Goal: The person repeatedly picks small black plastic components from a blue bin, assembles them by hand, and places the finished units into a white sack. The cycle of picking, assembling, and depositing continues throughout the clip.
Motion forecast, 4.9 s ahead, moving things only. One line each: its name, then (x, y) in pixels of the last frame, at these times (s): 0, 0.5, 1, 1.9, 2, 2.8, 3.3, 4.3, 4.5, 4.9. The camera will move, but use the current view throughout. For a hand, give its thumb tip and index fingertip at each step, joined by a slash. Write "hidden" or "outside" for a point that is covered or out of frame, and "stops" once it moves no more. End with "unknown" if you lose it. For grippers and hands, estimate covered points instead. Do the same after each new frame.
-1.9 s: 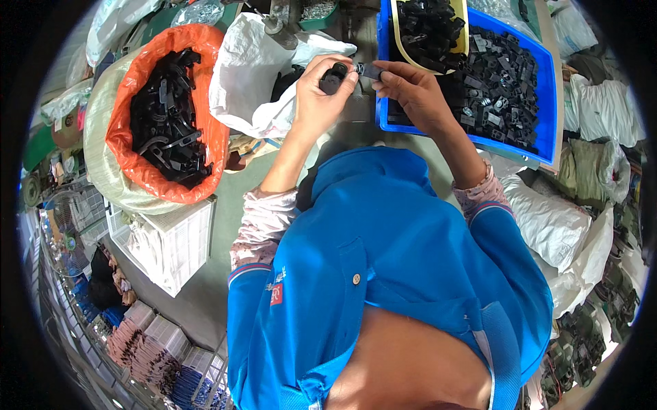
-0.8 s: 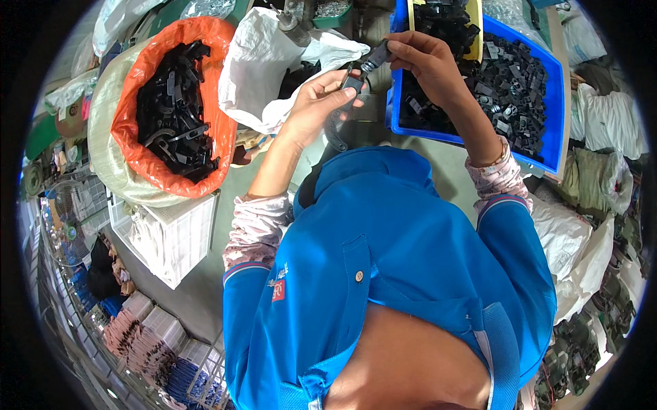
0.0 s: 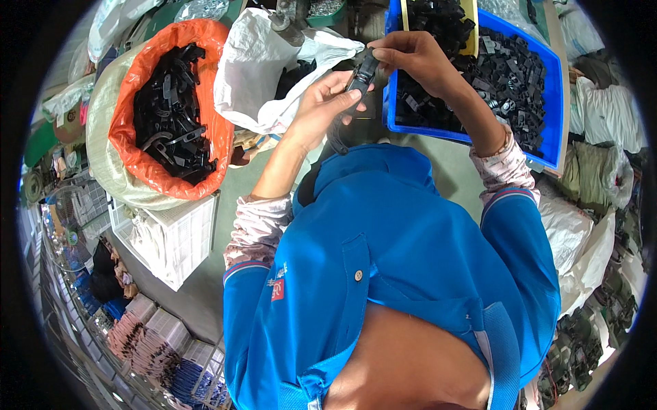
curved black plastic lever: (344, 111) (346, 105) (357, 75) (311, 54) (312, 51) (272, 45) (268, 21) (272, 18) (249, 49) hidden
black plastic bracket: hidden hidden hidden (416, 10) (394, 15) (304, 29) (303, 12) (293, 2) (269, 49) hidden
left hand: (357, 92)/(363, 77) (360, 86)/(363, 77) (374, 82)/(356, 59) (317, 66)/(301, 65) (318, 64)/(303, 62) (272, 57)/(263, 51) (270, 30)/(275, 9) (271, 33)/(265, 23) (239, 58)/(227, 44) (183, 106)/(176, 102)
right hand: (375, 56)/(369, 50) (377, 58)/(372, 54) (377, 72)/(380, 70) (419, 12)/(414, 4) (397, 18)/(391, 7) (299, 38)/(296, 26) (300, 17)/(299, 6) (359, 22)/(352, 10) (361, 12)/(358, 4) (323, 3)/(325, 2)

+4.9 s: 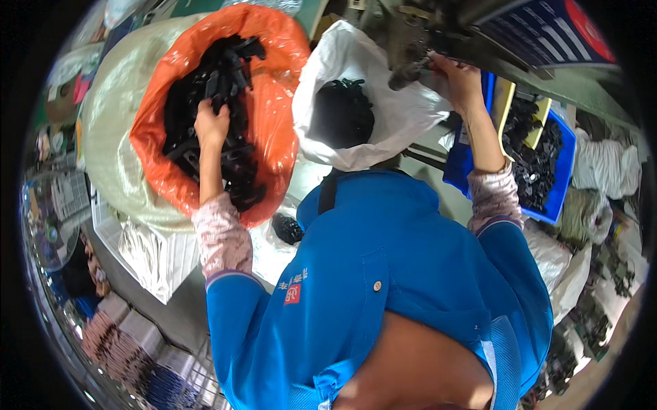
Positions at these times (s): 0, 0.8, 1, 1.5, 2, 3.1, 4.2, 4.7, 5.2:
curved black plastic lever: hidden (194, 96) (290, 108) (471, 187) (476, 191) (476, 181) (495, 190) (501, 192) (496, 172)
left hand: (222, 106)/(211, 100) (209, 98)/(183, 93) (288, 101)/(277, 94) (492, 175)/(487, 169) (495, 181)/(494, 171) (492, 167)/(491, 159) (516, 187)/(512, 182) (521, 182)/(517, 181) (510, 185)/(512, 168)
right hand: (433, 55)/(433, 53) (428, 135)/(429, 127) (493, 182)/(496, 177) (498, 196)/(509, 184) (510, 183)/(512, 181) (483, 171)/(482, 169) (520, 192)/(519, 180) (529, 189)/(532, 179) (526, 182)/(524, 177)

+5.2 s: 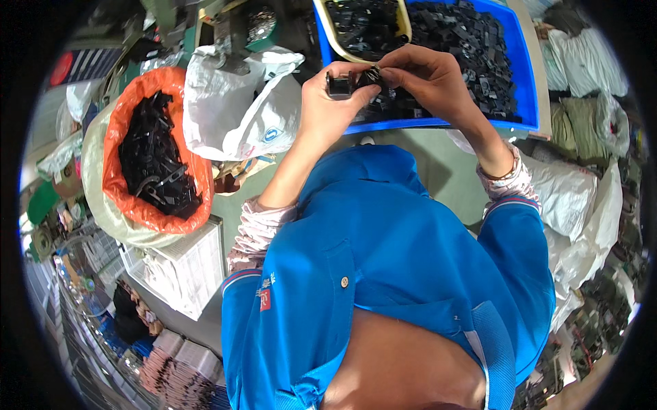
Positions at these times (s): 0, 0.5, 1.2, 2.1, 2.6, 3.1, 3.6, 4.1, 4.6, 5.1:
curved black plastic lever: (341, 86) (266, 104) (247, 104) (284, 130) (291, 128) (297, 93) (253, 91) (226, 86) (218, 82) (203, 63)
small black plastic block with spring: (374, 76) (286, 78) (287, 82) (295, 77) (297, 88) (305, 81) hidden hidden hidden hidden
black plastic bracket: hidden hidden hidden hidden hidden hidden outside (244, 58) (235, 62) (223, 45)
left hand: (376, 91)/(367, 70) (299, 87)/(280, 74) (271, 89)/(269, 93) (298, 117)/(296, 98) (308, 109)/(298, 97) (304, 106)/(290, 101) (262, 98)/(250, 106) (235, 96)/(220, 103) (220, 96)/(215, 79) (205, 71)/(198, 65)
right hand: (387, 74)/(383, 70) (302, 78)/(291, 62) (299, 83)/(292, 72) (302, 67)/(296, 61) (300, 87)/(302, 86) (315, 65)/(319, 66) outside (247, 62)/(240, 50) (231, 72)/(227, 62) (221, 55)/(217, 45)

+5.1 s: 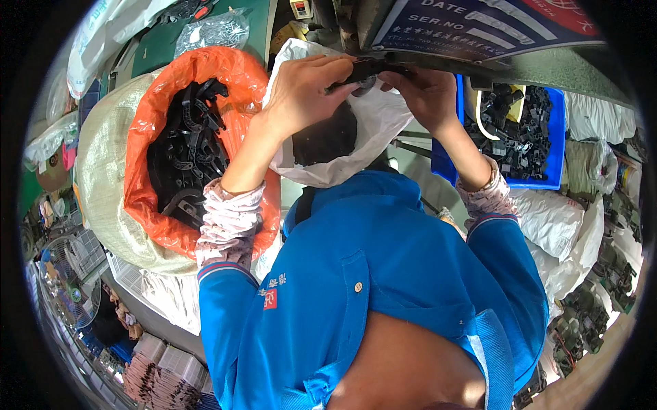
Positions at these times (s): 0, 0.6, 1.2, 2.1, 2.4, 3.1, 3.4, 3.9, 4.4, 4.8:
black plastic bracket: (390, 68) (386, 67) (377, 71) hidden hidden hidden hidden hidden hidden hidden
curved black plastic lever: hidden hidden hidden (191, 126) (309, 140) (473, 180) (464, 172) (477, 151) (463, 159) (444, 160)
small black plastic block with spring: hidden hidden hidden hidden hidden hidden hidden hidden (489, 153) (461, 146)
left hand: (351, 85)/(344, 73) (345, 88)/(338, 75) (336, 98)/(327, 77) (186, 127)/(184, 112) (291, 132)/(289, 110) (487, 160)/(483, 148) (482, 152)/(478, 142) (488, 163)/(492, 148) (475, 162)/(480, 145) (460, 159)/(459, 143)
right hand: (384, 78)/(381, 62) (395, 58)/(388, 43) (388, 55)/(381, 35) (362, 59)/(358, 60) (430, 126)/(431, 122) (494, 165)/(497, 158) (524, 151)/(524, 144) (525, 142)/(526, 138) (497, 153)/(489, 154) (464, 147)/(459, 143)

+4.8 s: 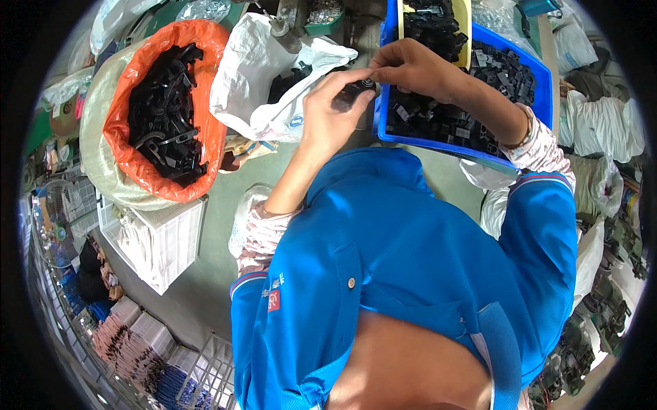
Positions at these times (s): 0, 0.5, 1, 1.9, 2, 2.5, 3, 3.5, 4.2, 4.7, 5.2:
curved black plastic lever: (349, 94) (311, 85) (298, 72) (332, 115) (334, 114) (338, 112) (347, 86) (333, 66) (288, 59) (271, 46) (268, 22)
small black plastic block with spring: (372, 81) (352, 71) (349, 60) (361, 62) (361, 64) (355, 73) (365, 76) hidden hidden hidden hidden
black plastic bracket: hidden hidden hidden hidden hidden hidden hidden (446, 4) (321, 37) (304, 33) (303, 16)
left hand: (371, 95)/(365, 75) (335, 77)/(331, 73) (322, 64)/(323, 63) (346, 100)/(351, 80) (347, 99)/(353, 80) (352, 91)/(354, 78) (359, 90)/(345, 81) (336, 76)/(322, 80) (292, 71)/(280, 71) (267, 59)/(257, 55) (269, 32)/(259, 24)
right hand: (371, 79)/(374, 81) (369, 71)/(360, 62) (367, 61)/(357, 55) (376, 53)/(370, 45) (374, 56)/(369, 48) (364, 71)/(360, 68) (370, 71)/(369, 72) outside (323, 46)/(316, 31) (297, 43)/(294, 28) (295, 24)/(297, 11)

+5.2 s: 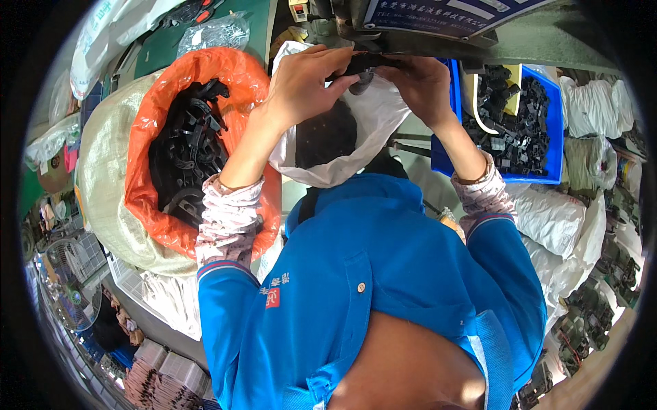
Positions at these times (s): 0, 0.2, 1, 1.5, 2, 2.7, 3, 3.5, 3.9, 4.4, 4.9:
curved black plastic lever: hidden hidden hidden hidden (163, 147) (384, 148) (440, 134) (453, 139) (473, 146) (502, 141) (498, 139)
small black plastic block with spring: hidden hidden hidden hidden hidden hidden hidden (519, 123) (508, 118) (515, 150) (510, 153)
left hand: (353, 79)/(340, 68) (351, 82)/(344, 66) (350, 87)/(341, 68) (201, 135)/(191, 128) (172, 142)/(158, 138) (395, 121)/(390, 117) (456, 142)/(453, 136) (467, 146)/(463, 141) (486, 152)/(484, 148) (513, 151)/(512, 141) (509, 147)/(507, 146)
right hand: (379, 71)/(379, 55) (379, 72)/(376, 58) (384, 58)/(382, 42) (390, 45)/(383, 32) (361, 60)/(357, 59) (481, 150)/(478, 146) (477, 145)/(476, 142) (523, 127)/(522, 124) (512, 123)/(512, 118) (520, 152)/(519, 149) (514, 158)/(513, 147)

